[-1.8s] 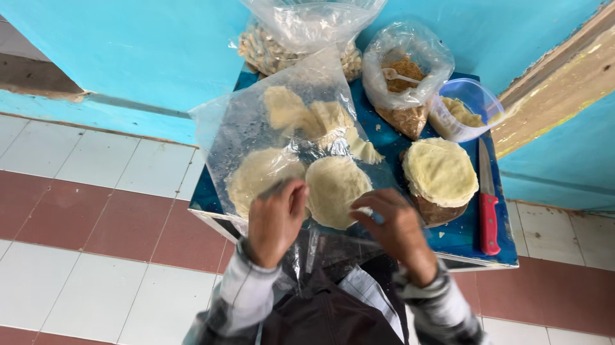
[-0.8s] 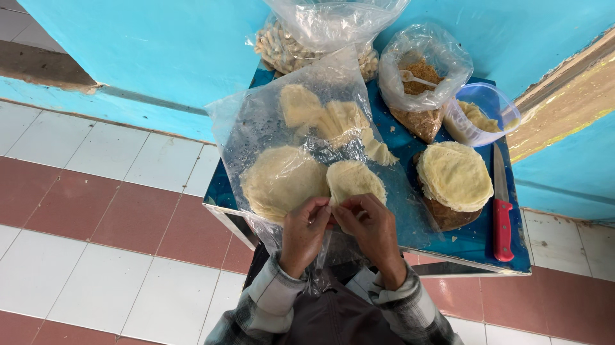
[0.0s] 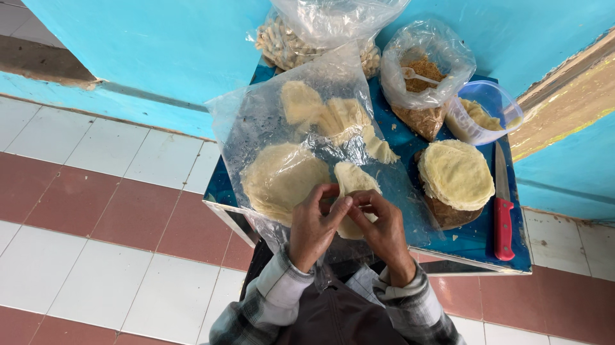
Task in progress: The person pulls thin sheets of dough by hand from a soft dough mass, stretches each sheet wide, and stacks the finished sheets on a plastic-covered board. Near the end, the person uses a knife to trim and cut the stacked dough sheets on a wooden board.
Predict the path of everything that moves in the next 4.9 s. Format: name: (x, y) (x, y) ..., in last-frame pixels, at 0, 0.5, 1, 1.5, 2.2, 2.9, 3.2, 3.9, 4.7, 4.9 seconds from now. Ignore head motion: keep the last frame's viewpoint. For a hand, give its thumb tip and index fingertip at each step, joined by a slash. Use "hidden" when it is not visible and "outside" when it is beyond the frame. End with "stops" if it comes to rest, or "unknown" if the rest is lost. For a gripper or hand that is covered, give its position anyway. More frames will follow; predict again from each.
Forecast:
thin round dough sheet: hidden hidden hidden (379, 200) (440, 188) (463, 177) (462, 175) (449, 179) (454, 178) (455, 178)
thin round dough sheet: (356, 195) (356, 207) (356, 213) (353, 209) (360, 187) (340, 179) stops
left hand: (343, 200)/(338, 192) (346, 202)/(347, 200) (342, 193)/(344, 195) (335, 190)/(339, 193) (323, 173)/(326, 179) (454, 198)/(444, 147) (452, 151)/(449, 150) (436, 156)/(429, 138) (432, 179)/(432, 174) (432, 173)/(431, 174)
right hand: (350, 210)/(354, 203) (354, 200)/(363, 185) (362, 195)/(362, 192) (377, 184)/(378, 184) (462, 172)/(472, 175) (486, 156)/(490, 155) (481, 154)/(481, 162) (469, 162)/(483, 154) (470, 187)/(480, 171) (469, 195)/(476, 180)

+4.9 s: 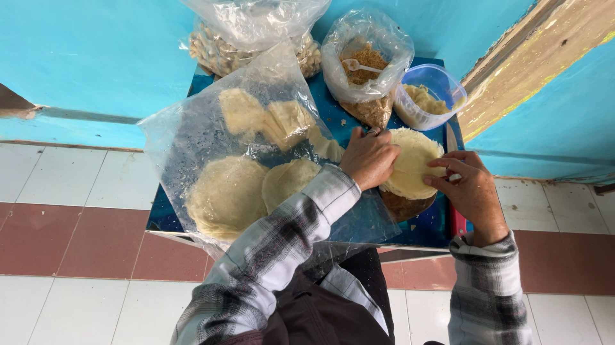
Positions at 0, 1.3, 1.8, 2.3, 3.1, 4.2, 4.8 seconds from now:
thin round dough sheet: (290, 184) (304, 187) (308, 189) (317, 200) (329, 209) (329, 217) (316, 205)
left hand: (391, 161)/(390, 162) (280, 216)/(273, 217) (296, 207)/(295, 204) (278, 186)/(308, 178) (310, 216)/(321, 186) (314, 223)/(319, 214) (287, 207)/(293, 203)
right hand: (428, 178)/(432, 162) (296, 219)/(297, 209) (302, 226)/(306, 204) (334, 233)/(321, 226) (332, 224)/(331, 218) (340, 211)/(341, 204) (380, 177)/(386, 177)

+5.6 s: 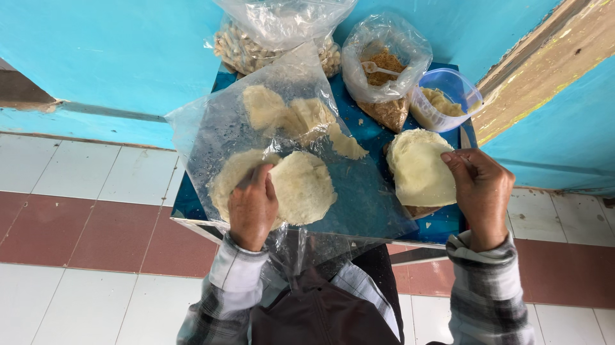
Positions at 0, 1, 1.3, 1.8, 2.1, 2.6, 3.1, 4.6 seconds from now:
thin round dough sheet: (426, 174) (431, 161) (425, 164) stops
thin round dough sheet: (301, 188) (290, 183) (290, 183) (290, 183) (290, 183) (301, 186) (312, 182) (326, 202)
left hand: (269, 173)/(271, 163) (421, 134)/(413, 134) (407, 133)/(406, 134) (401, 153)/(401, 139) (399, 172)/(395, 165) (287, 192)/(266, 175) (285, 207)/(282, 208) (319, 208)/(320, 205)
right hand: (447, 155)/(453, 153) (450, 130)/(452, 128) (437, 137)/(441, 132) (436, 150)/(441, 136) (449, 167)/(450, 163) (321, 214)/(322, 202) (314, 205)/(316, 199) (332, 195)/(333, 191)

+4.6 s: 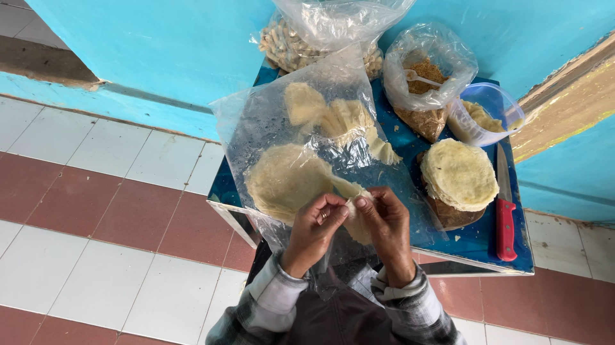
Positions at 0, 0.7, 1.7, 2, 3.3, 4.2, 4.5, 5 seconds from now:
thin round dough sheet: hidden (398, 203) (498, 208) (496, 187) (474, 173) (481, 169) (488, 169) (486, 161)
thin round dough sheet: (354, 205) (347, 204) (360, 177) (360, 177) (360, 177) (360, 177) (360, 177) (361, 183)
left hand: (346, 210)/(347, 208) (329, 190)/(331, 201) (478, 206)/(486, 153) (488, 173)/(489, 169) (433, 149)/(436, 138) (444, 192)/(439, 190) (416, 178)/(418, 184) (343, 176)/(341, 167)
right hand: (360, 199)/(361, 195) (414, 192)/(410, 194) (478, 192)/(472, 183) (486, 198)/(489, 189) (474, 179)/(483, 159) (468, 209)/(458, 200) (467, 211)/(460, 202) (366, 204)/(365, 191)

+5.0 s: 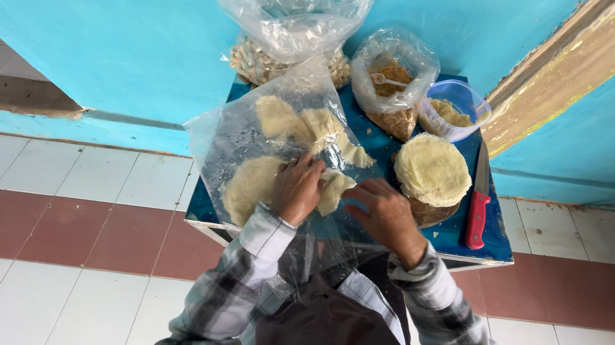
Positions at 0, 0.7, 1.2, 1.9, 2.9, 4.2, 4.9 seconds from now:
red-handled knife: (480, 194) (480, 194) (480, 194) (480, 194) (480, 194) (477, 210) (478, 210)
thin round dough sheet: (333, 190) (409, 182) (398, 193) (435, 173) (427, 184) (422, 190) (422, 193)
left hand: (324, 182)/(321, 174) (379, 169)/(389, 160) (389, 166)/(391, 173) (426, 160)/(425, 165) (402, 179)/(386, 158) (404, 184)/(387, 166) (405, 190)/(390, 165)
right hand: (347, 209)/(344, 196) (422, 164)/(428, 156) (432, 187)/(421, 174) (459, 183)/(458, 175) (455, 212)/(456, 194) (466, 240)/(484, 221) (464, 238)/(482, 220)

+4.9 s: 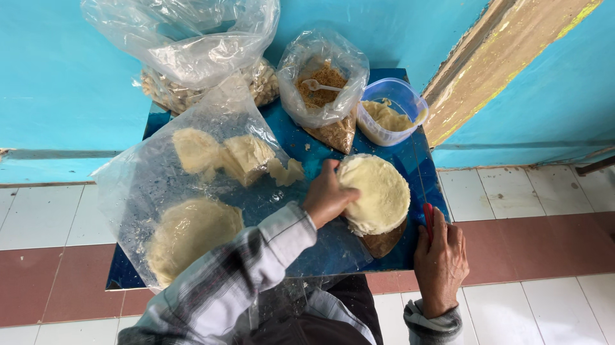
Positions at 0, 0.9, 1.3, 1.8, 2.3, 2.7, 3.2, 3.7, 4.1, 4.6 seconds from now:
red-handled knife: (428, 206) (390, 211) (390, 210) (393, 215) (398, 226) (404, 239) (447, 301) (399, 227) (401, 230) (409, 244)
left hand: (359, 190)/(342, 165) (352, 180)/(368, 161) (353, 209)/(376, 181) (351, 206)/(376, 179) (352, 207)/(377, 179) (350, 204)/(374, 177) (350, 200)/(374, 173) (351, 185)/(342, 166) (361, 196)/(370, 174) (369, 209)/(370, 178)
right hand: (423, 228)/(437, 208) (405, 239)/(397, 205) (408, 242)/(394, 204) (410, 244)/(397, 208) (422, 263)/(405, 222) (435, 278)/(419, 236) outside/(466, 308) (414, 261)/(410, 221) (419, 264)/(412, 224) (437, 288)/(425, 244)

